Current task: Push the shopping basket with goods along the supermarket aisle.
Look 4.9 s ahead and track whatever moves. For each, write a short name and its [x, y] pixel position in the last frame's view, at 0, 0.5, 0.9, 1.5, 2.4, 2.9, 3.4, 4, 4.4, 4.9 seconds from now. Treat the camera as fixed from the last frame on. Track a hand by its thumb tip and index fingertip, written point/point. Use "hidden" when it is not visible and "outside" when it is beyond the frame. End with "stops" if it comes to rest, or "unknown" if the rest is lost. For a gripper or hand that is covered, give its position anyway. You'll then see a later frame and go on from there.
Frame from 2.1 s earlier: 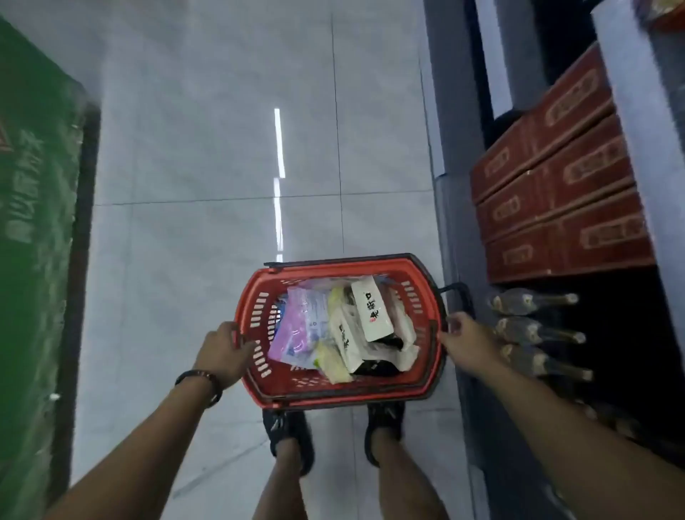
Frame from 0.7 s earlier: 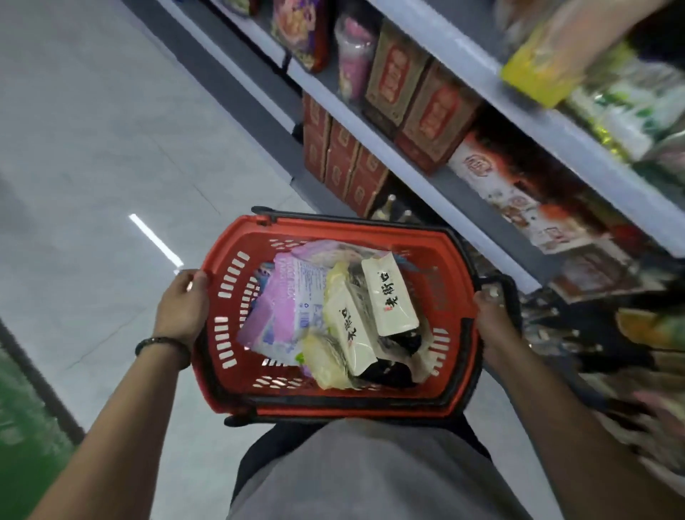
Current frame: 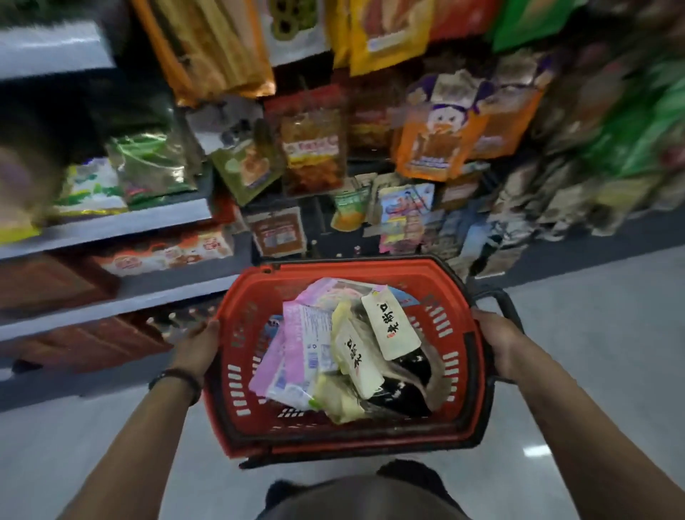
red shopping basket: [348, 359] [612, 331] outside outside outside outside outside outside outside outside
left hand: [220, 319]/[230, 335] [491, 231]/[473, 241] outside/[663, 215] outside outside outside outside outside outside outside
right hand: [465, 309]/[451, 321] outside outside outside outside outside outside outside outside outside

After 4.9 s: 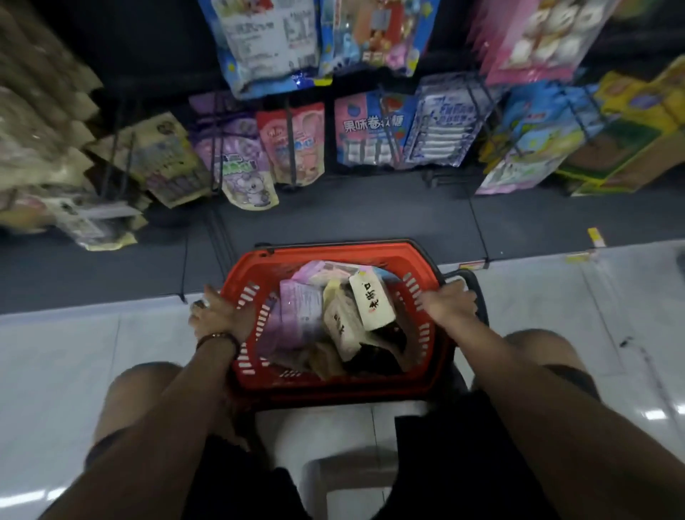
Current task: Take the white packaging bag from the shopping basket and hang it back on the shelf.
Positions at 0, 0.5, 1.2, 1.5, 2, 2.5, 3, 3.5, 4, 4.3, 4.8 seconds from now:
white sunflower seed bag: [374, 302] [385, 320] [388, 308] [371, 301] [349, 332] [356, 284] [287, 108] outside hidden hidden hidden
left hand: [257, 300]/[210, 294] [369, 327]/[364, 319] [397, 286]/[346, 274] [371, 290]/[332, 262] [331, 344]/[309, 324] [307, 320]/[288, 321] [106, 44]/outside unknown
right hand: [415, 292]/[448, 294] [400, 323]/[396, 326] [378, 309]/[387, 305] [374, 302]/[372, 307] [379, 324]/[384, 326] [407, 232]/[396, 249] outside unknown

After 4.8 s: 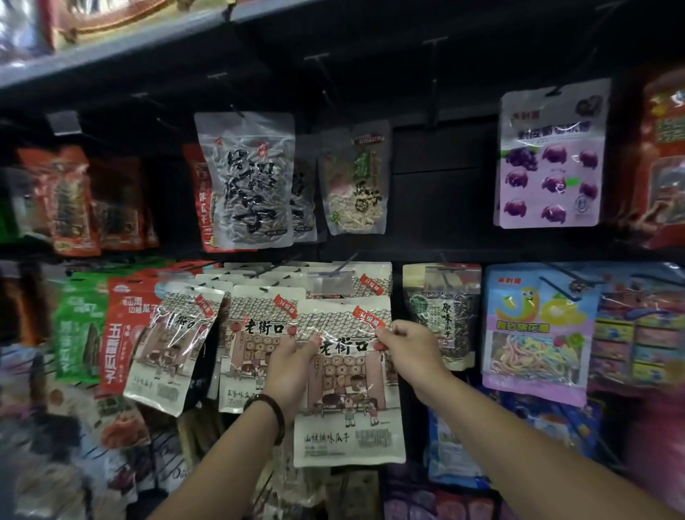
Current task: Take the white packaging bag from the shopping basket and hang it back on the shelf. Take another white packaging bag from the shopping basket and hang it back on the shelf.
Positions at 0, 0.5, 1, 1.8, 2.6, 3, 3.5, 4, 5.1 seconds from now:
white sunflower seed bag: [346, 381] [349, 364] [346, 359] [353, 344] [334, 333] stops
left hand: [322, 328]/[311, 334] [314, 312]/[292, 319] [309, 306]/[290, 304] [364, 360]/[341, 326] outside outside outside outside outside
right hand: [380, 327]/[384, 352] [372, 310]/[372, 331] [373, 305]/[371, 326] [377, 301]/[380, 321] outside outside outside outside outside

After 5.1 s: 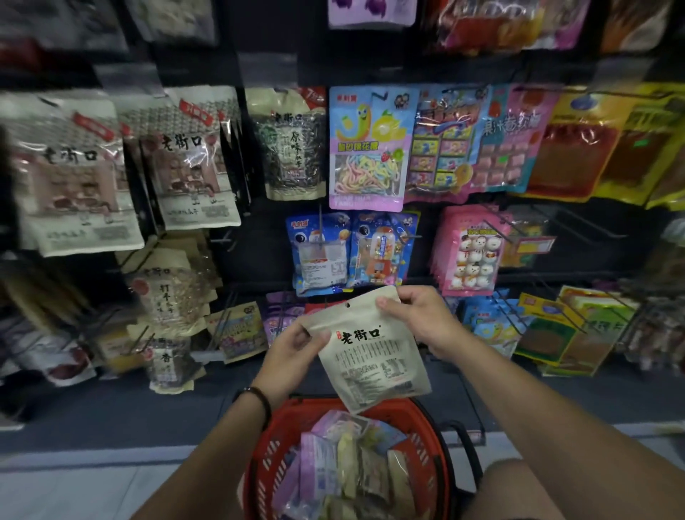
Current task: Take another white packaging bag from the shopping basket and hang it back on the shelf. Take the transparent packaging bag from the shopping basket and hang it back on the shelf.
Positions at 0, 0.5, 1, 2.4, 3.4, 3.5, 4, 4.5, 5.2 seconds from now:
white sunflower seed bag: [367, 350] [336, 316] [331, 273] [171, 178] [177, 173] [174, 173] stops
transparent sunflower seed bag: [372, 474] [372, 474] [372, 474] [372, 474] [372, 474] [372, 474] [372, 474] [372, 460] [377, 455]
left hand: [328, 336]/[330, 321] [313, 247]/[317, 247] [322, 251]/[328, 225] [114, 121]/[109, 119] [175, 158]/[166, 144] [187, 173]/[182, 166] [309, 385]/[314, 389] [348, 479]/[339, 470] [372, 453]/[357, 463]
right hand: [380, 299]/[374, 300] [363, 257]/[364, 264] [304, 205]/[324, 222] [186, 112]/[203, 127] [190, 120]/[213, 137] [205, 143]/[225, 152] [328, 374]/[333, 374] [391, 481]/[395, 480] [387, 456]/[391, 453]

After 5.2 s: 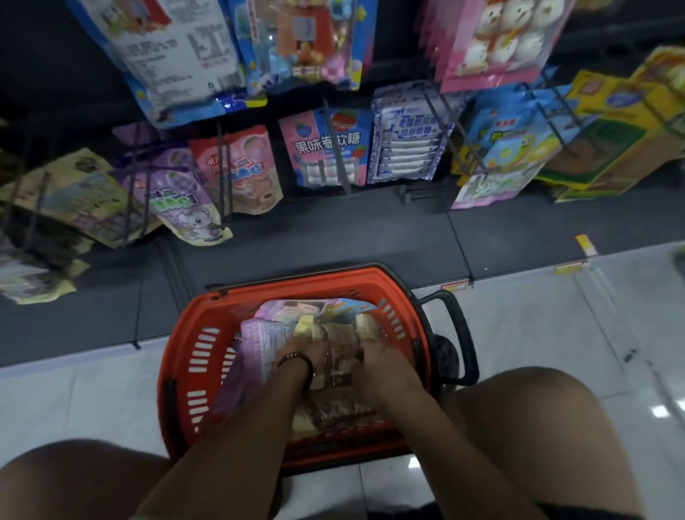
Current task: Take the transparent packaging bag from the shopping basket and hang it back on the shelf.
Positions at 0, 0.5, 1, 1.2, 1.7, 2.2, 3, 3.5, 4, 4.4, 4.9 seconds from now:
transparent sunflower seed bag: [337, 348] [318, 357] [225, 356] [37, 420] hidden hidden hidden hidden hidden hidden hidden
left hand: [332, 340]/[317, 348] [290, 347]/[281, 354] [204, 410]/[203, 328] [50, 486]/[125, 355] unknown
right hand: [348, 362]/[355, 347] [352, 400]/[342, 395] [343, 290]/[343, 280] [316, 182]/[303, 193] unknown

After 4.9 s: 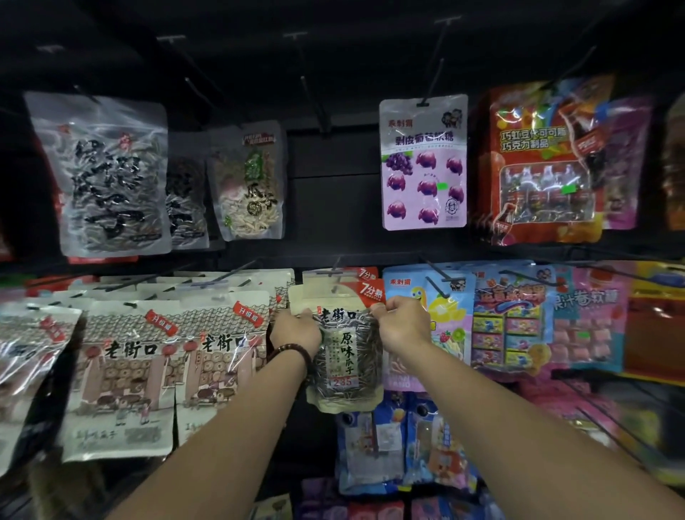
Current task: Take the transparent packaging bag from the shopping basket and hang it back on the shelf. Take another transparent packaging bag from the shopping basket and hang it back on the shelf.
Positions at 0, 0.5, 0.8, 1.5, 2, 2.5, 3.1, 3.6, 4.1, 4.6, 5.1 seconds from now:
transparent sunflower seed bag: outside outside outside outside outside outside outside [417, 519] [386, 485] [354, 419] [336, 378]
left hand: [305, 310]/[301, 318] [352, 495]/[343, 474] outside outside outside outside outside outside/[409, 450] [369, 451]/[324, 384] [336, 407]/[322, 333] [318, 366]/[304, 301]
right hand: [374, 301]/[379, 319] [399, 485]/[410, 476] outside outside outside outside outside outside/[414, 463] [404, 485]/[423, 375] [376, 421]/[396, 325] [353, 380]/[375, 296]

